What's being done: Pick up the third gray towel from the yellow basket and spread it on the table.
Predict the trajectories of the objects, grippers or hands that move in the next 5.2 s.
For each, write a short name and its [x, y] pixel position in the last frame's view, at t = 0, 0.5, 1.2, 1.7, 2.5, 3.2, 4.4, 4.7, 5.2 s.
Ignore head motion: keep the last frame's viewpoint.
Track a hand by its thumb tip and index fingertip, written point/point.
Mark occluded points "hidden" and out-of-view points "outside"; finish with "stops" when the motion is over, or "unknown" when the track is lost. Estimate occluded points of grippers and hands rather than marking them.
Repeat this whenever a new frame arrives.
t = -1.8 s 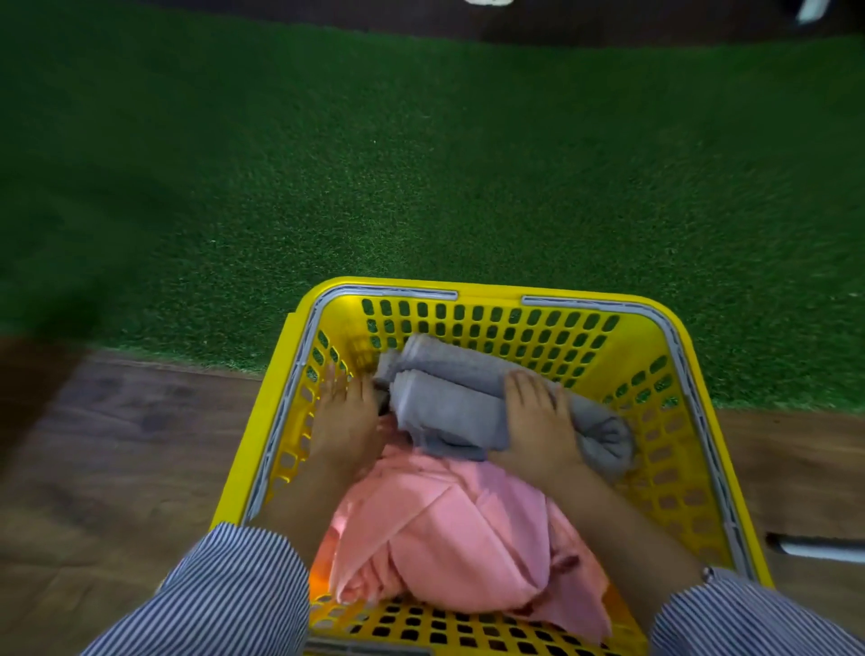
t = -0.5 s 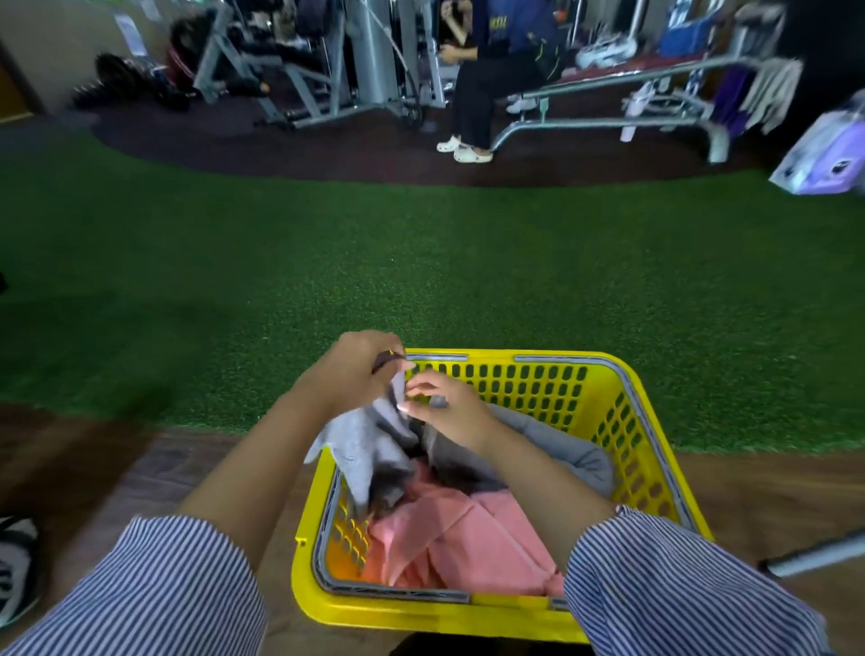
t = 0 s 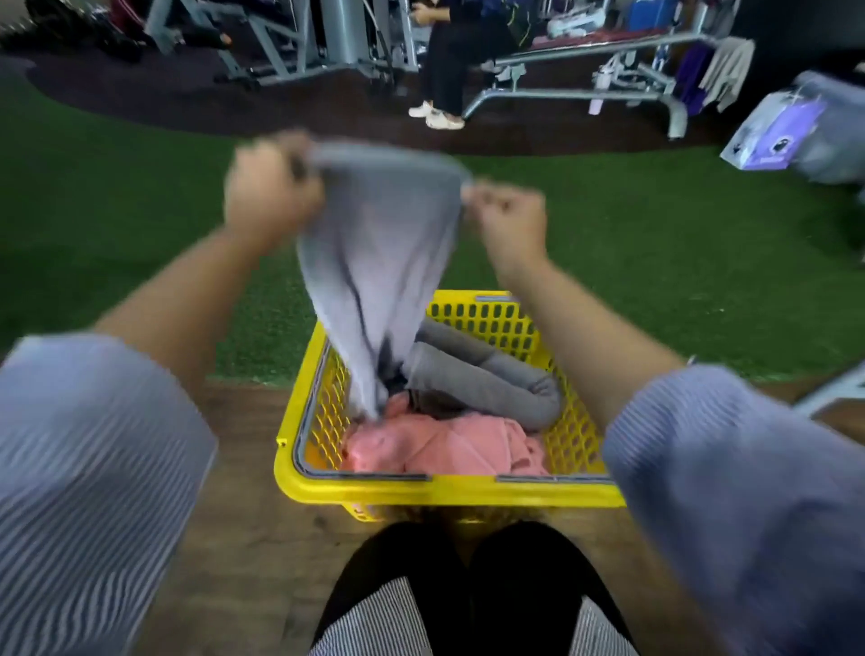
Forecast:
large gray towel: [378, 257] [457, 260] [494, 327] [420, 355] [389, 380] hidden hidden outside outside
left hand: [316, 181]/[313, 179] [470, 148]/[409, 106] [501, 202]/[489, 204] [397, 270]/[374, 230] [304, 261]/[300, 263] unknown
right hand: [464, 182]/[459, 186] [532, 185]/[534, 176] [502, 234]/[520, 234] [519, 294]/[548, 311] [610, 385]/[603, 374] unknown

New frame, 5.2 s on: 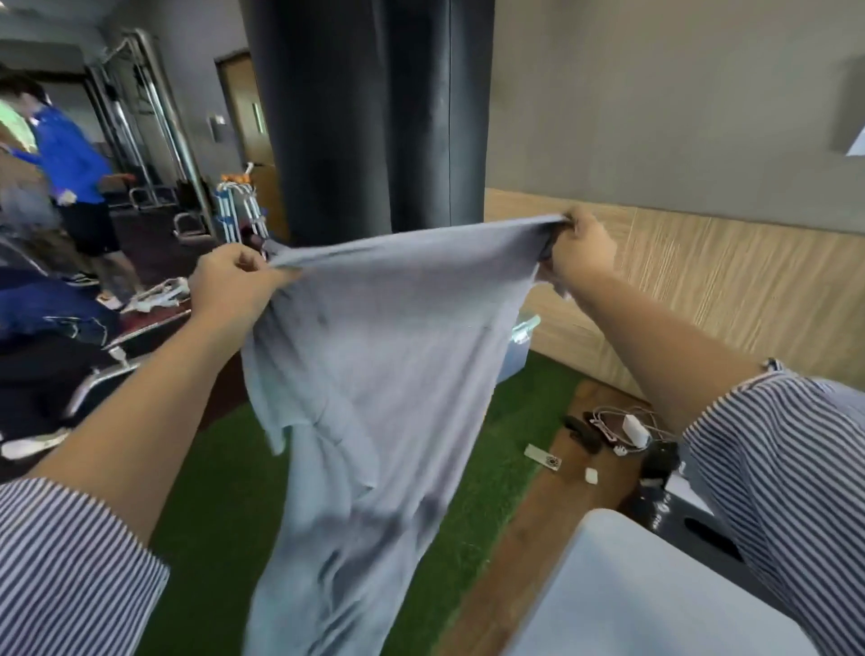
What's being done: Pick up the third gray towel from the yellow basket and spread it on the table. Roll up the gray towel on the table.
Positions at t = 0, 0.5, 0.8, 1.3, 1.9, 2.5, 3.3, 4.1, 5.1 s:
large gray towel: [385, 385] [461, 552] [449, 525] [470, 590] outside outside hidden hidden hidden
left hand: [302, 278]/[271, 285] [307, 540]/[316, 524] [338, 453]/[334, 462] [382, 581]/[379, 593] outside unknown
right hand: [578, 243]/[555, 232] [601, 398]/[583, 393] [624, 379]/[617, 371] [628, 471]/[621, 471] outside outside unknown

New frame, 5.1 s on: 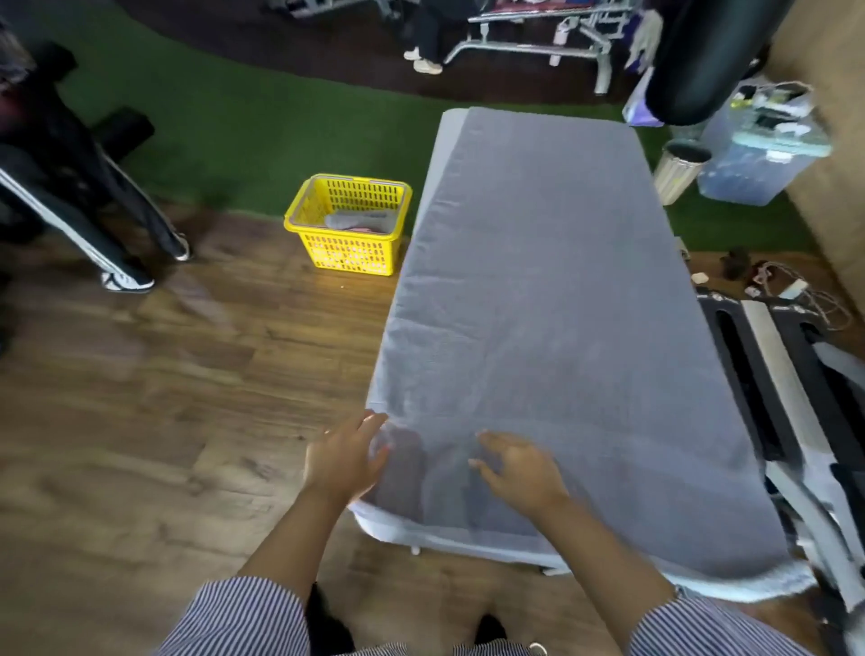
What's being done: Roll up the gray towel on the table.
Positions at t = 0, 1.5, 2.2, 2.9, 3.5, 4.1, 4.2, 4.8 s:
large gray towel: [554, 311] [494, 145] [534, 160] [530, 190] [552, 307] stops
left hand: [384, 453]/[382, 435] [389, 123]/[395, 117] [469, 100]/[472, 101] [441, 109]/[443, 109] [484, 131]/[501, 127] [436, 240]/[460, 248] [418, 266]/[443, 275] [437, 400]/[464, 410]
right hand: [468, 455]/[480, 439] [409, 159]/[422, 160] [456, 131]/[466, 136] [439, 134]/[438, 140] [472, 153]/[492, 158] [410, 266]/[422, 288] [381, 297]/[391, 322] [396, 413]/[410, 454]

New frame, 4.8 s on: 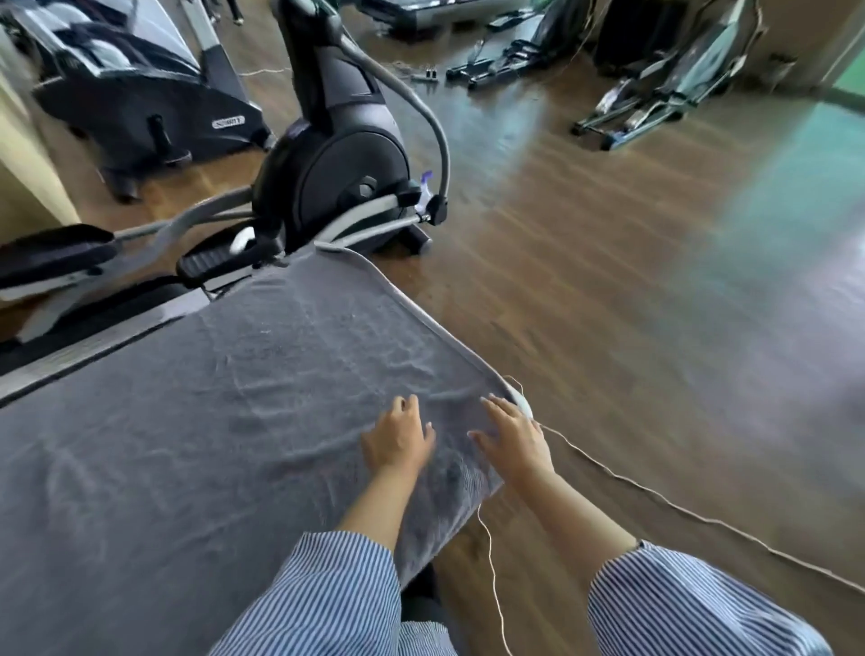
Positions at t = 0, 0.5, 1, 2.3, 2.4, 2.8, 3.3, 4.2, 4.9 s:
large gray towel: [189, 460] [189, 460] [189, 460] [189, 460] [189, 460] [233, 450] [223, 456] stops
left hand: [428, 421]/[413, 402] [395, 345]/[377, 337] [394, 320]/[369, 322] [460, 341]/[467, 361] [469, 341]/[479, 363] [512, 386]/[510, 402] [519, 386]/[518, 400] [511, 385]/[504, 404] [515, 391]/[507, 400]
right hand: [472, 429]/[482, 391] [427, 339]/[422, 312] [422, 305]/[398, 292] [349, 271]/[340, 271] [346, 265]/[344, 264] [356, 236]/[344, 246] [343, 241]/[340, 246] [350, 247]/[341, 254] [345, 248]/[342, 252]

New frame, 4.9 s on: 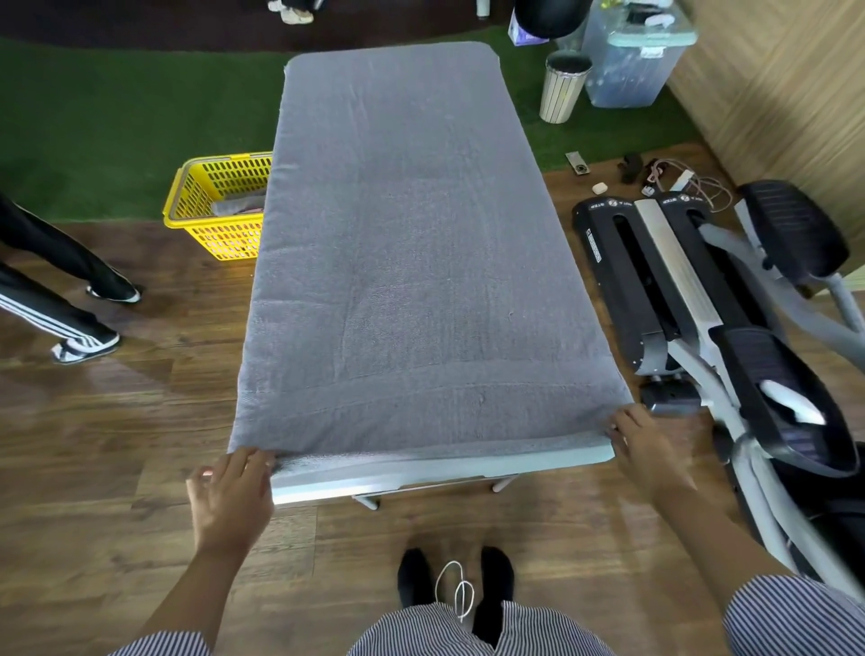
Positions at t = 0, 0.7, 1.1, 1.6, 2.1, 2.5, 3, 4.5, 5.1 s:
left hand: [258, 471]/[267, 466] [231, 497]/[255, 477] [254, 471]/[253, 472] [236, 475]/[237, 468] [237, 486]/[232, 475] [232, 495]/[231, 481] [217, 501]/[216, 486] [236, 480]/[264, 453] [278, 454]/[273, 440]
right hand: [618, 440]/[611, 432] [617, 448]/[614, 444] [614, 444]/[609, 436] [621, 450]/[608, 432] [508, 452]/[499, 426] [317, 493]/[303, 484] [300, 474]/[301, 476] [614, 437]/[610, 428] [613, 432]/[601, 419]

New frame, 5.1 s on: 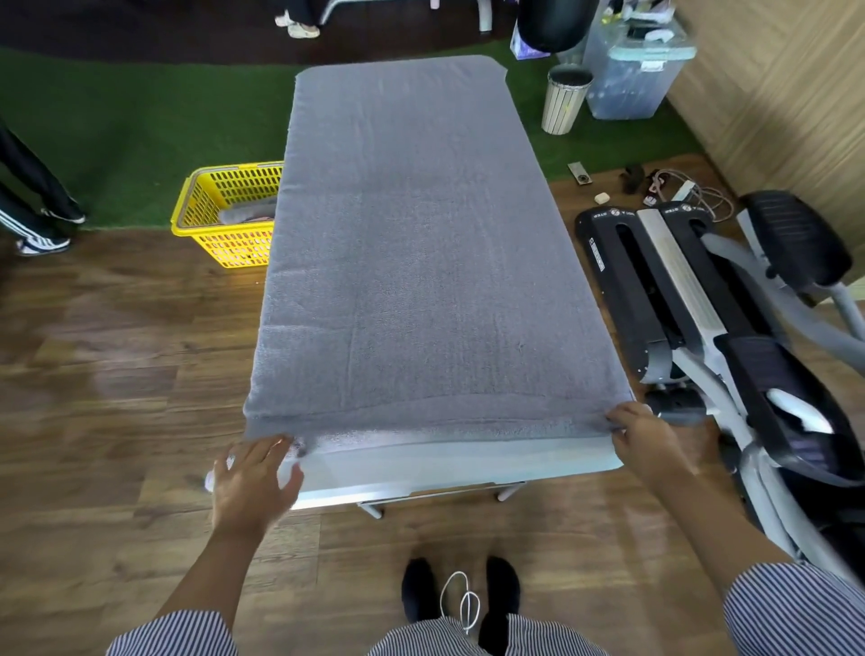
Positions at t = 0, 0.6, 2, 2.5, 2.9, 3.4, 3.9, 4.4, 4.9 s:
left hand: [290, 460]/[284, 446] [261, 458]/[269, 453] [279, 458]/[277, 467] [288, 464]/[289, 451] [290, 465]/[290, 466] [295, 463]/[297, 447] [283, 450]/[283, 442] [283, 452]/[287, 445] [270, 456]/[280, 439]
right hand: [624, 439]/[611, 426] [619, 436]/[613, 430] [620, 435]/[619, 441] [619, 448]/[606, 429] [618, 446]/[613, 445] [614, 440]/[596, 418] [623, 430]/[611, 418] [615, 435]/[604, 424] [615, 434]/[604, 425]

